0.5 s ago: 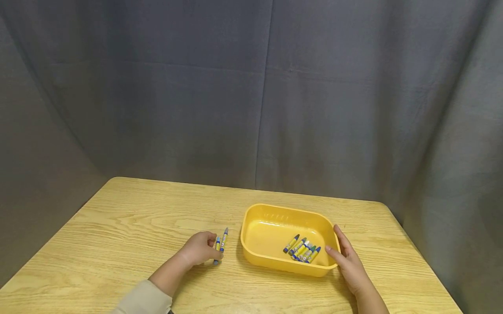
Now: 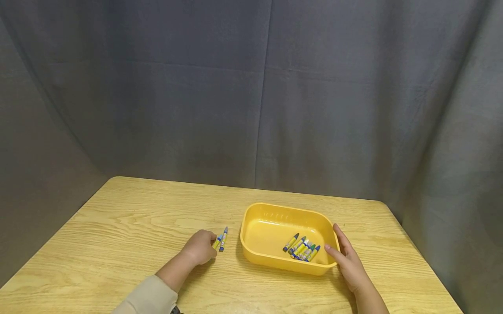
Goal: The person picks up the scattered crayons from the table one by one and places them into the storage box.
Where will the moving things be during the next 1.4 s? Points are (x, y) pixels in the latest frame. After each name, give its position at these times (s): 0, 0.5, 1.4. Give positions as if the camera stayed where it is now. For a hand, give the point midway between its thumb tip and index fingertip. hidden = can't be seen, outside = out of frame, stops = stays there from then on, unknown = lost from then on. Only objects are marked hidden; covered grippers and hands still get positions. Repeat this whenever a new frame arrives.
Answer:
blue crayon with yellow wrapper: (217, 244) (215, 236) (270, 219)
left hand: (218, 241) (219, 230) (269, 215)

